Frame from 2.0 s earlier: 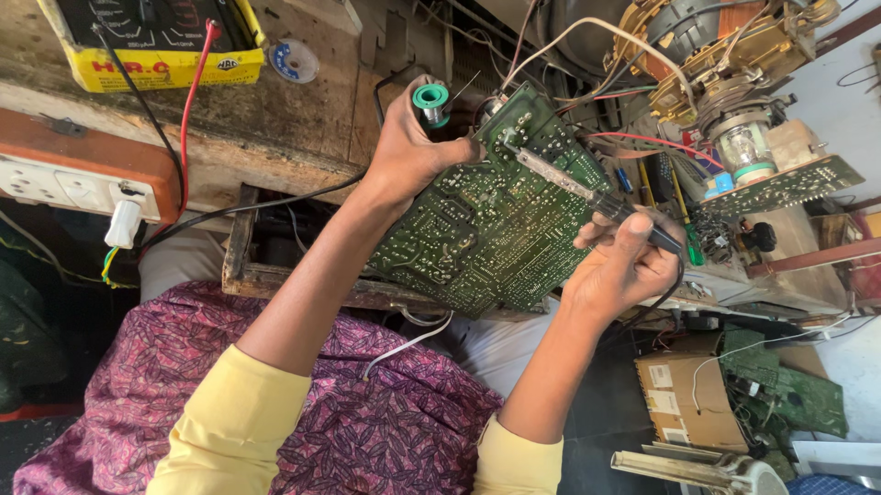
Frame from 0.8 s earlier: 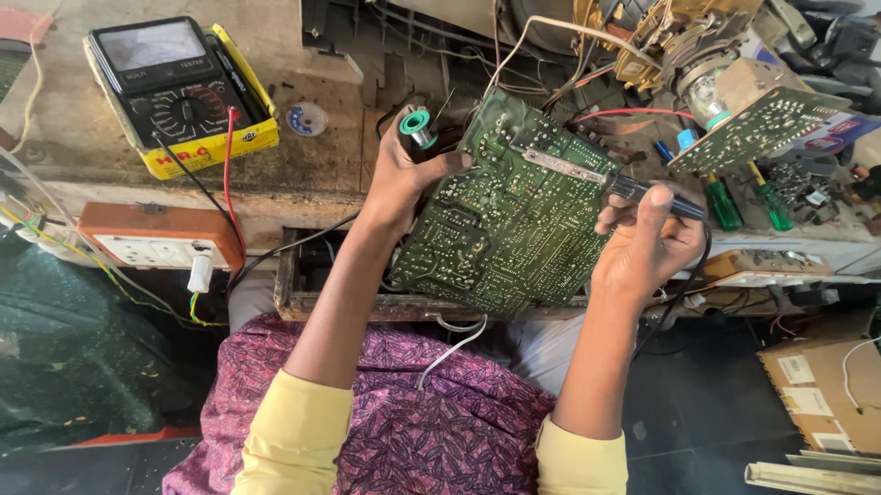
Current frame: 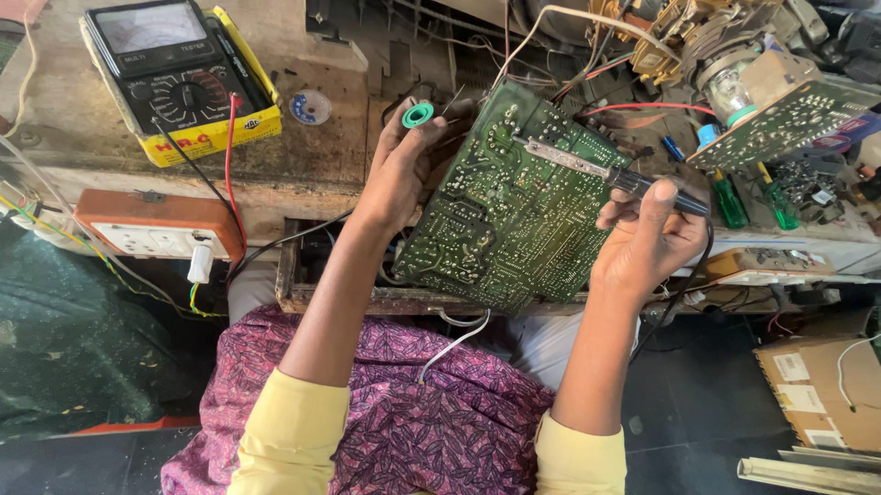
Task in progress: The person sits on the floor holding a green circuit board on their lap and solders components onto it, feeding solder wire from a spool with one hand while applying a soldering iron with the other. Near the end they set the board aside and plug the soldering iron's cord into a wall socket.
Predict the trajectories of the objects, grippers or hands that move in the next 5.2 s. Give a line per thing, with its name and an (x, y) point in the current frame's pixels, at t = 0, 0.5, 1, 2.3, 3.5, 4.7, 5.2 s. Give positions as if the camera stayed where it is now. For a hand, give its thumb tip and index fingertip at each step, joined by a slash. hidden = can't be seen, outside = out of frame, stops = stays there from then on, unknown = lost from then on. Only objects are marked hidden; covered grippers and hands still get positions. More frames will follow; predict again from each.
soldering iron with black handle: (611, 175) (606, 172) (594, 170) (599, 171) (594, 175) (590, 177) (601, 182)
green solder wire spool: (418, 117) (425, 145) (446, 149) (458, 147) (471, 144) (431, 190) (450, 207)
left hand: (434, 123)/(433, 104) (452, 152)/(448, 136) (469, 159)/(457, 151) (478, 156)/(464, 150) (486, 144)/(474, 139) (458, 184)/(443, 194) (483, 208)/(471, 216)
right hand: (667, 185)/(657, 192) (661, 183)/(651, 189) (648, 183)/(639, 186) (666, 181)/(635, 199) (657, 185)/(631, 200) (654, 187)/(631, 201) (663, 199)/(656, 209)

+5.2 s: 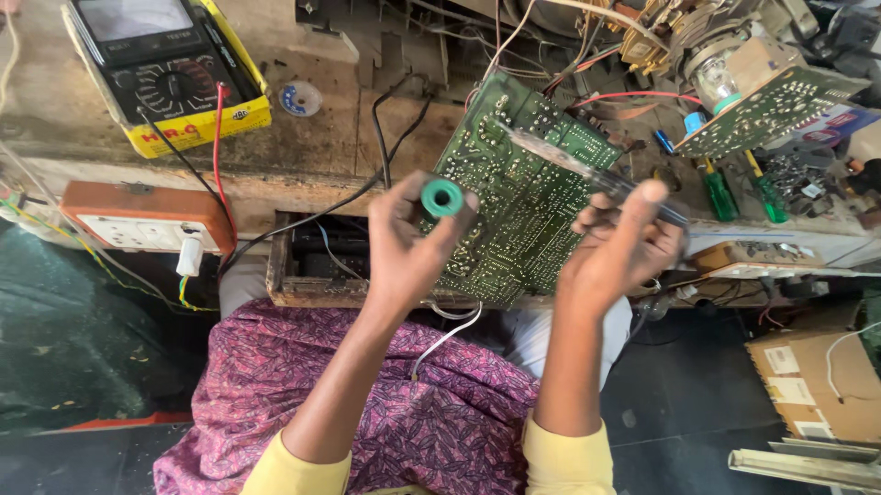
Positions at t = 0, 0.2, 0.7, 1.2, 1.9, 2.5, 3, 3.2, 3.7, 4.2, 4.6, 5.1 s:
soldering iron with black handle: (592, 175) (594, 191) (554, 167) (561, 159) (590, 172) stops
green solder wire spool: (440, 199) (491, 233) (502, 230) (477, 236) (433, 171) (441, 167) (443, 167) (443, 167) (450, 165) (457, 162) (463, 160) (466, 159)
left hand: (474, 200)/(462, 208) (523, 245)/(508, 251) (526, 248)/(520, 240) (523, 240)/(491, 225) (461, 163)/(447, 162) (461, 158)/(447, 155) (462, 158)/(446, 154) (462, 157)/(447, 153) (467, 154)/(449, 151) (474, 155)/(455, 154) (477, 157)/(457, 152) (482, 155)/(461, 144)
right hand: (653, 191)/(646, 201) (652, 221)/(660, 192) (557, 238)/(578, 214) (549, 227)/(580, 210) (657, 188)/(625, 180) (657, 183)/(623, 180) (660, 182)/(626, 181) (664, 181)/(627, 181) (657, 185)/(626, 181) (643, 199)/(642, 184) (649, 187)/(633, 175) (647, 188)/(633, 176)

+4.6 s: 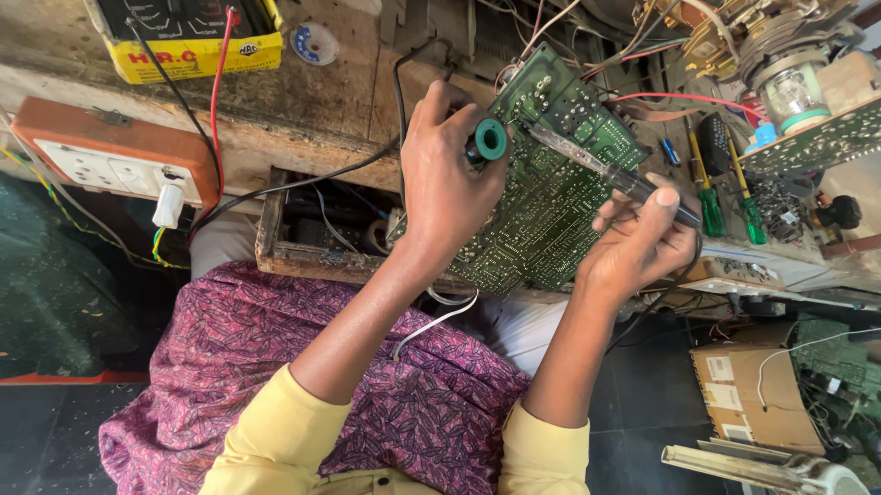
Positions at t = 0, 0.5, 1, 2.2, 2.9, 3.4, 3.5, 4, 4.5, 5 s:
soldering iron with black handle: (611, 173) (608, 173) (604, 173) (583, 164) (601, 171) (632, 164) (626, 162) (610, 165) stops
green solder wire spool: (487, 140) (491, 140) (474, 148) (525, 241) (504, 242) (448, 156) (442, 143) (445, 130) (450, 130) (463, 130)
left hand: (502, 140)/(482, 130) (508, 137)/(488, 122) (497, 139)/(476, 132) (570, 251)/(545, 264) (566, 248)/(526, 232) (488, 150)/(477, 147) (479, 132)/(469, 126) (481, 121)/(470, 118) (484, 117)/(473, 114) (492, 116)/(475, 116)
right hand: (671, 195)/(652, 180) (669, 196)/(652, 181) (665, 195)/(652, 184) (586, 244)/(605, 216) (582, 234)/(616, 227) (658, 236)/(674, 184) (663, 226)/(668, 185) (666, 203)/(654, 180) (664, 200)/(650, 178) (670, 194)/(653, 178)

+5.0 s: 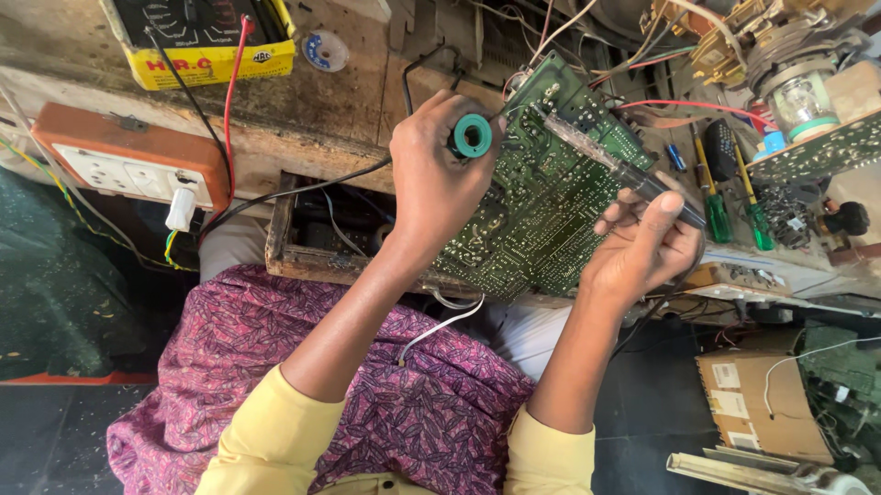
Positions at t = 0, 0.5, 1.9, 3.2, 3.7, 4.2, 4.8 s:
soldering iron with black handle: (618, 168) (619, 173) (620, 167) (618, 168) (636, 178) (614, 170) (633, 174)
green solder wire spool: (471, 136) (473, 137) (483, 136) (474, 136) (494, 201) (529, 229) (472, 142)
left hand: (500, 122)/(483, 122) (504, 125)/(487, 123) (510, 122)/(494, 120) (507, 120)/(490, 124) (539, 198)/(525, 201) (570, 245)/(552, 225) (505, 122)/(482, 127)
right hand: (677, 201)/(660, 184) (669, 208)/(675, 188) (672, 202)/(671, 181) (666, 198)/(662, 180) (674, 236)/(685, 196) (599, 230)/(628, 219) (667, 224)/(670, 190)

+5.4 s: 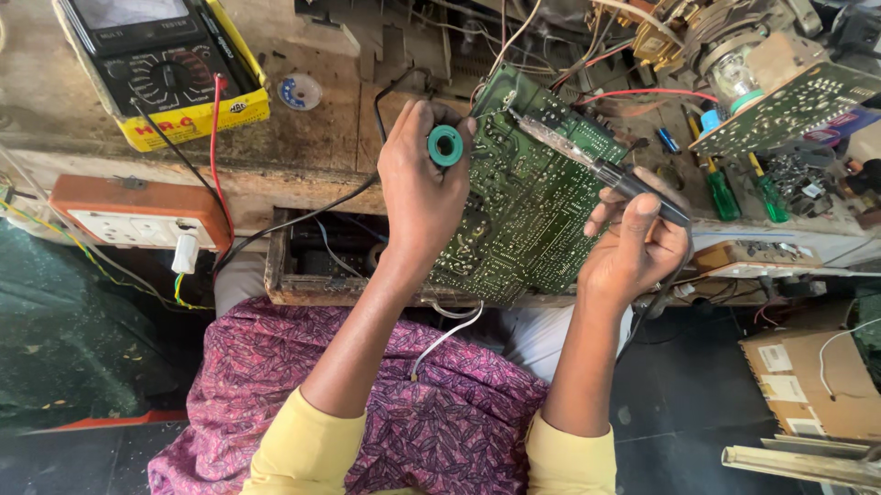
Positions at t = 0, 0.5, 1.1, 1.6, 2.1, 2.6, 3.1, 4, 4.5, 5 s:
green solder wire spool: (443, 146) (452, 147) (458, 146) (465, 146) (474, 144) (480, 142) (482, 138) (427, 164) (406, 181) (409, 187)
left hand: (470, 121)/(450, 131) (474, 123)/(454, 127) (480, 125)/(461, 126) (484, 125)/(464, 125) (492, 122)/(473, 121) (495, 123)/(475, 120) (495, 118)/(477, 114) (452, 133)/(435, 141) (438, 152)/(426, 167) (445, 159)/(434, 175)
right hand: (650, 201)/(644, 174) (650, 198)/(646, 175) (645, 198)/(646, 173) (651, 198)/(652, 174) (649, 196)/(649, 179) (650, 193)/(645, 180) (649, 194)/(645, 181) (650, 194)/(649, 181) (637, 197)/(640, 179) (631, 197)/(636, 178)

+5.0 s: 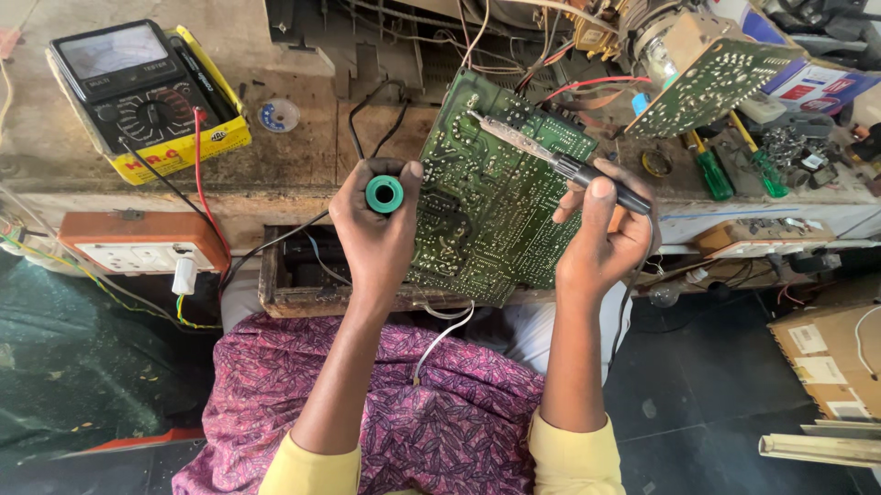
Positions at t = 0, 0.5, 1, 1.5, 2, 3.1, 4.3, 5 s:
soldering iron with black handle: (556, 159) (571, 164) (556, 166) (579, 153) (568, 154) (593, 101) (592, 103) (591, 92)
green solder wire spool: (384, 195) (462, 227) (502, 229) (416, 154) (409, 130) (427, 124) stops
left hand: (415, 165)/(408, 182) (505, 225)/(500, 219) (547, 235)/(535, 226) (449, 139)/(432, 145) (436, 116)/(426, 120) (451, 114)/(432, 116) (453, 108)/(441, 109) (454, 105)/(442, 105)
right hand: (600, 184)/(606, 166) (600, 212)/(614, 173) (562, 218)/(593, 199) (618, 207)/(623, 161) (619, 189)/(615, 160) (663, 99)/(690, 85) (657, 100)/(667, 98) (658, 84)/(670, 78)

